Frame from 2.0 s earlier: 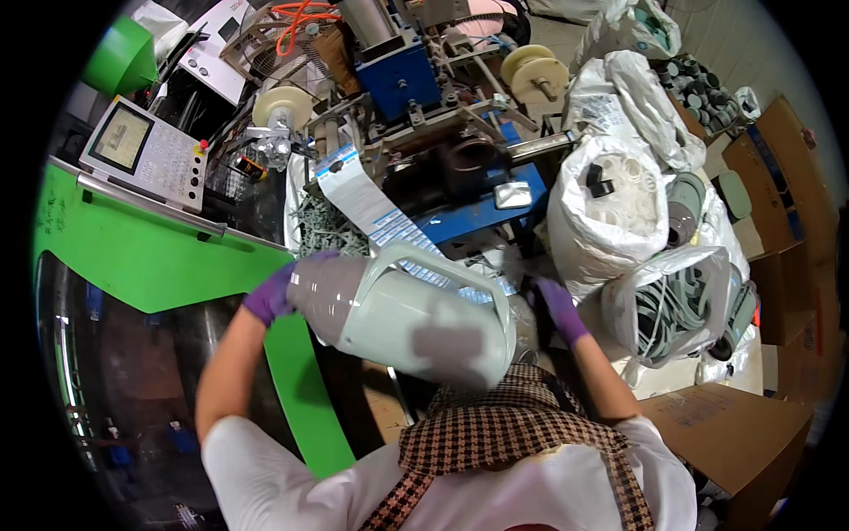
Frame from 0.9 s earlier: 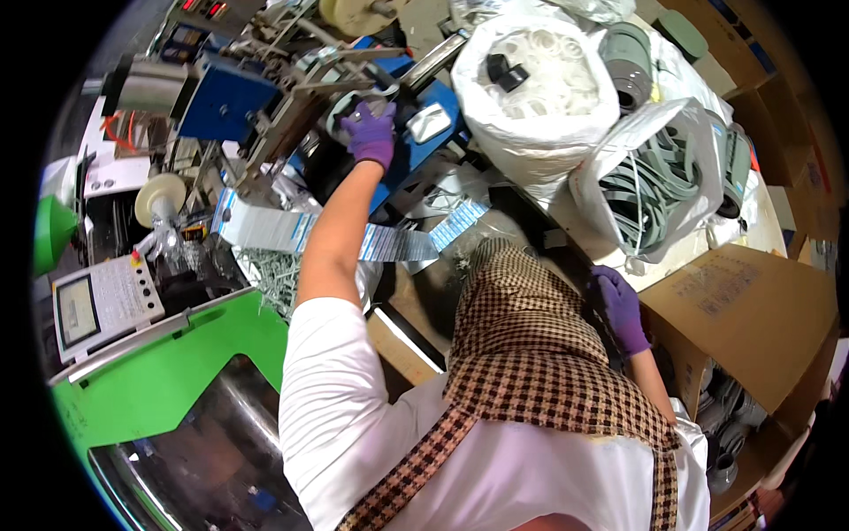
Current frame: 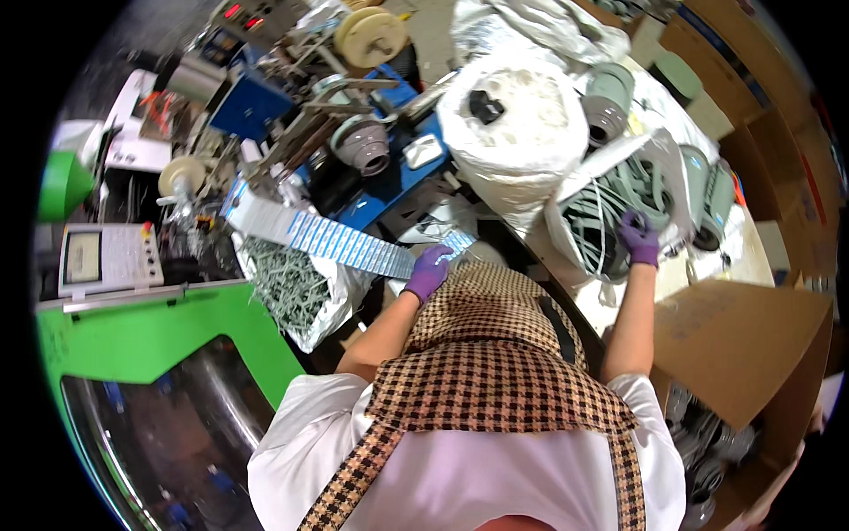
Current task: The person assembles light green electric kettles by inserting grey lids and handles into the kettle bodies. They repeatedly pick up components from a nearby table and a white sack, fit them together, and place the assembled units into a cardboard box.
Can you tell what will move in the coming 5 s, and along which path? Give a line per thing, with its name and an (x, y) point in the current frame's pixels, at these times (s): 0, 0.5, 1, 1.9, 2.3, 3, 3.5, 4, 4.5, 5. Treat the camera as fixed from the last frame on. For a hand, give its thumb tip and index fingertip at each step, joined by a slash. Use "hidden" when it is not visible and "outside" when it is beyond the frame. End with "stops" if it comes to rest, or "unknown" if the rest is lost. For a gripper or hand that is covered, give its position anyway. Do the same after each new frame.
light green kettle body with grey top: (356, 137) (356, 137) (286, 207) (338, 299) (383, 299) (358, 315) (375, 328) (410, 433) (546, 415) (592, 460)
curved light green handle: (621, 219) (624, 310) (661, 303) (404, 32) (401, 67) (349, 99) (365, 134) (327, 240) (481, 416) (526, 457)
left hand: (446, 260)/(449, 252) (409, 242)/(408, 235) (336, 205)/(323, 220) (318, 174)/(322, 160) (360, 155)/(381, 156) (274, 180)/(337, 172) (320, 289)/(334, 263) (290, 321)/(330, 280) (589, 273)/(588, 263) (632, 337)/(634, 327)
right hand: (648, 216)/(637, 209) (568, 256)/(563, 242) (593, 276)/(585, 261) (516, 118)/(478, 87) (466, 145)/(437, 147) (422, 233)/(409, 192) (453, 265)/(451, 189) (423, 402)/(406, 337) (590, 467)/(604, 456) (620, 486)/(629, 480)

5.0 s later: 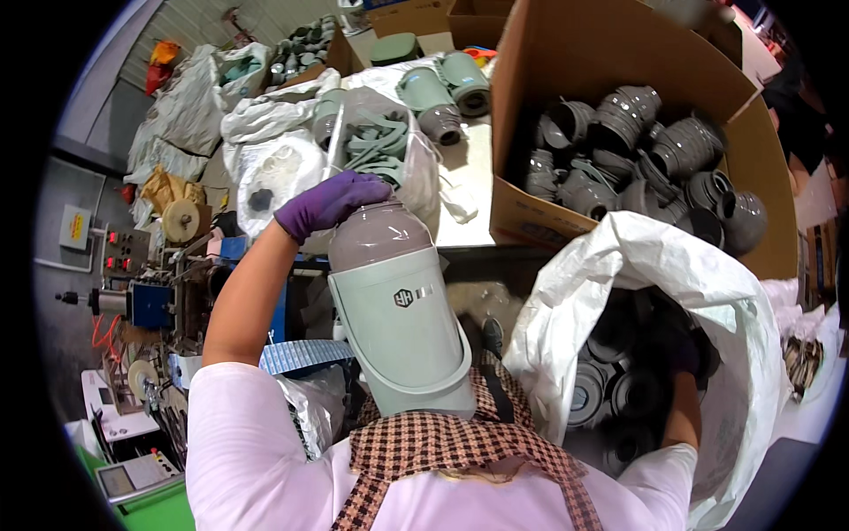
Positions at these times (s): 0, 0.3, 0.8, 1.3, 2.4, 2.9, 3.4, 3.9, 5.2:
light green kettle body with grey top: (398, 316) (330, 272) (168, 328) (162, 312) (464, 82) (482, 88) (337, 180) stops
curved light green handle: (431, 388) (391, 272) (290, 287) (272, 284) hidden hidden hidden hidden hidden
dark grey round kettle base: hidden (646, 370) (134, 304) (145, 289) (469, 135) (483, 124) (381, 184) stops
green sliding machine door with window: (161, 463) (161, 463) (161, 463) (161, 463) (161, 463) (161, 463) (161, 463) outside hidden
left hand: (376, 207)/(390, 202) (247, 240)/(254, 227) (231, 333)/(237, 319) (218, 339)/(219, 329) (332, 236)/(338, 230) (289, 323)/(294, 316) (154, 492)/(157, 501) (151, 479)/(157, 478) outside
right hand: (674, 343)/(678, 330) (672, 382)/(682, 345) (310, 262)/(323, 211) (316, 260)/(314, 246) (502, 133)/(501, 135) (498, 129)/(506, 117) (420, 192)/(418, 197) (321, 328)/(319, 329) outside

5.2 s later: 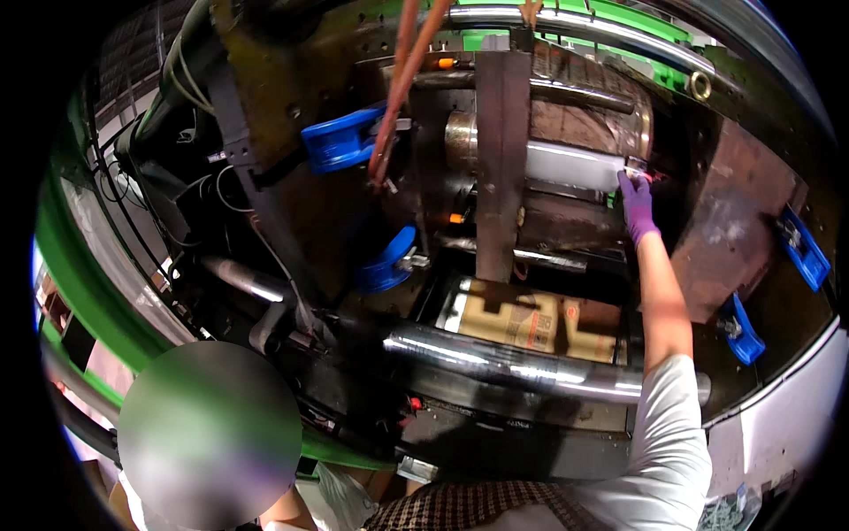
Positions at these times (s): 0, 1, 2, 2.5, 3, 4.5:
green sliding machine door with window: (86, 299) (373, 430) (740, 489) (761, 473) stops
light green kettle body: (573, 166) (630, 516) hidden hidden hidden outside
light green plastic sprue: (637, 173) outside hidden hidden (723, 494) hidden
left hand: (236, 417)/(261, 440) outside unknown
right hand: (624, 177)/(634, 170) outside unknown

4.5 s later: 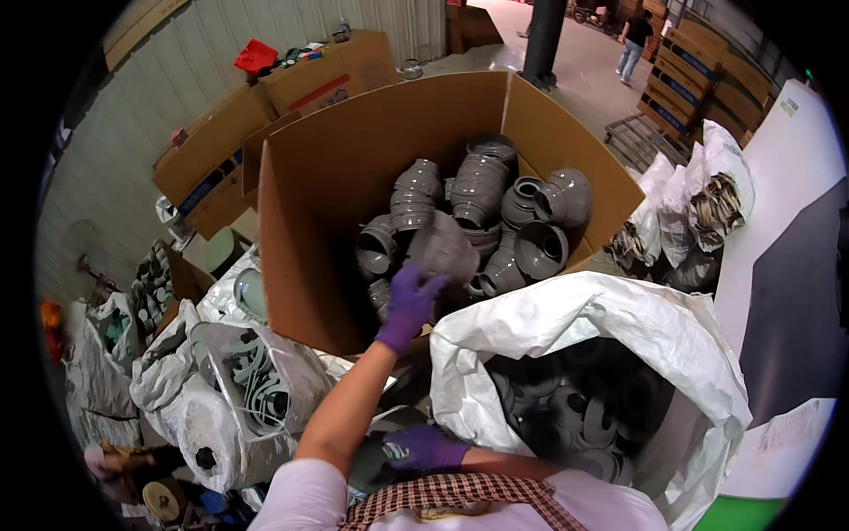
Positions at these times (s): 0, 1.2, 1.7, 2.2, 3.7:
light green kettle body: (385, 449) outside outside outside outside
grey domed kettle lid: (442, 250) hidden outside outside hidden
right hand: (388, 467)/(380, 436) outside outside outside/(220, 522) outside

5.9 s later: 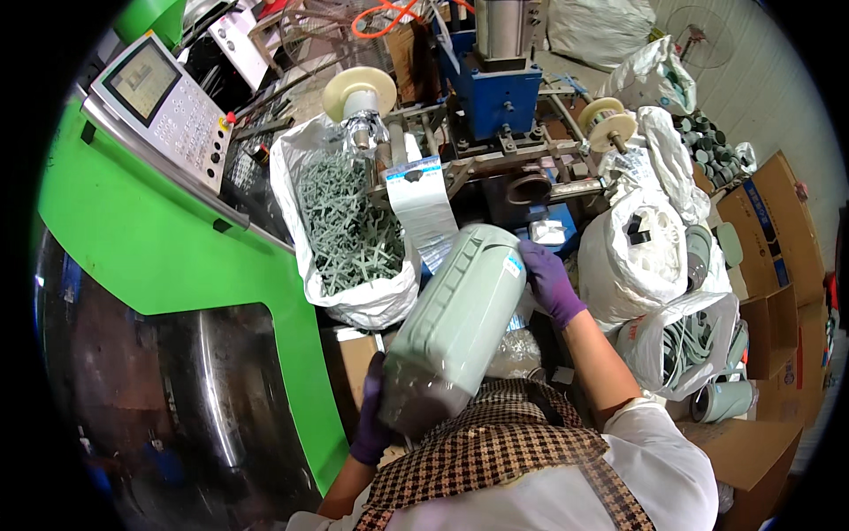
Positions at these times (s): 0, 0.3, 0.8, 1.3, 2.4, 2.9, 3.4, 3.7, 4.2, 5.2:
light green kettle body: (462, 308) (509, 241) (524, 189) (524, 178) (473, 204) (473, 204) (501, 250) (577, 333) (542, 451) outside
grey domed kettle lid: (418, 398) (499, 304) (531, 206) (532, 200) (477, 225) (477, 225) (501, 321) (510, 301) (621, 384) (692, 524)
curved light green handle: hidden hidden hidden hidden (696, 288) (679, 300) (707, 332) (738, 273) (684, 271) (733, 436)
left hand: (389, 385)/(389, 357) (487, 328)/(487, 298) (527, 217)/(541, 204) (524, 230)/(542, 208) (666, 325)/(667, 305) (545, 258)/(516, 256) (499, 339)/(494, 332) (462, 293)/(459, 260) (589, 274)/(601, 266) (667, 464)/(690, 448)
right hand: (517, 259)/(514, 245) (565, 327)/(560, 322) (639, 372)/(636, 365) (667, 371)/(667, 362) (733, 320)/(730, 314) (682, 350)/(679, 343) (687, 388)/(691, 378) (717, 347)/(728, 337) (676, 356)/(664, 352) (695, 468)/(695, 441)

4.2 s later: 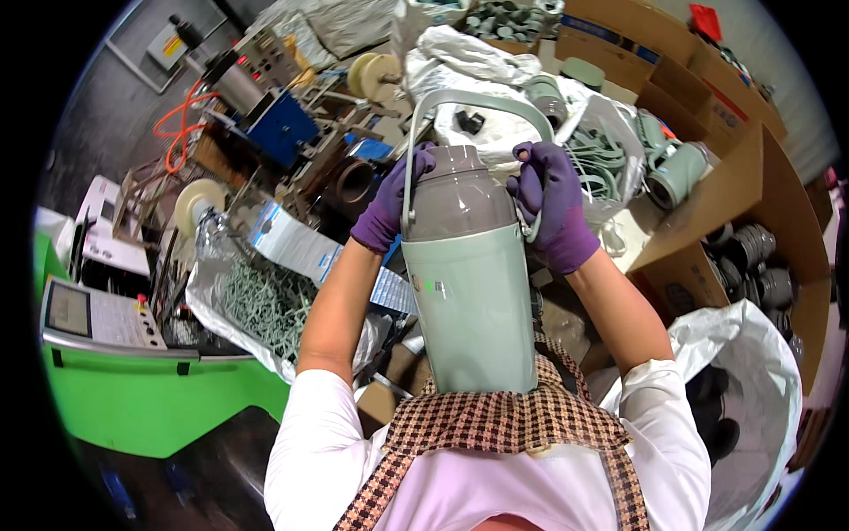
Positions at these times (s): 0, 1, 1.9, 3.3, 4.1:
light green kettle body: (472, 308) (685, 327) (600, 302) (530, 204) (691, 109)
grey domed kettle lid: (458, 196) (711, 248) (664, 207) (459, 194) (683, 64)
curved light green handle: (480, 98) (681, 166) (563, 339) (535, 216) (688, 145)
dark grey round kettle base: hidden hidden hidden (641, 176) (698, 158)
left hand: (424, 171)/(433, 159) (636, 235)/(645, 207) (635, 151)/(644, 154) (373, 235)/(377, 224) (602, 168)/(605, 167)
right hand: (534, 152)/(519, 159) (688, 225)/(659, 205) (689, 414)/(700, 402) (631, 234)/(617, 204) (704, 167)/(689, 161)

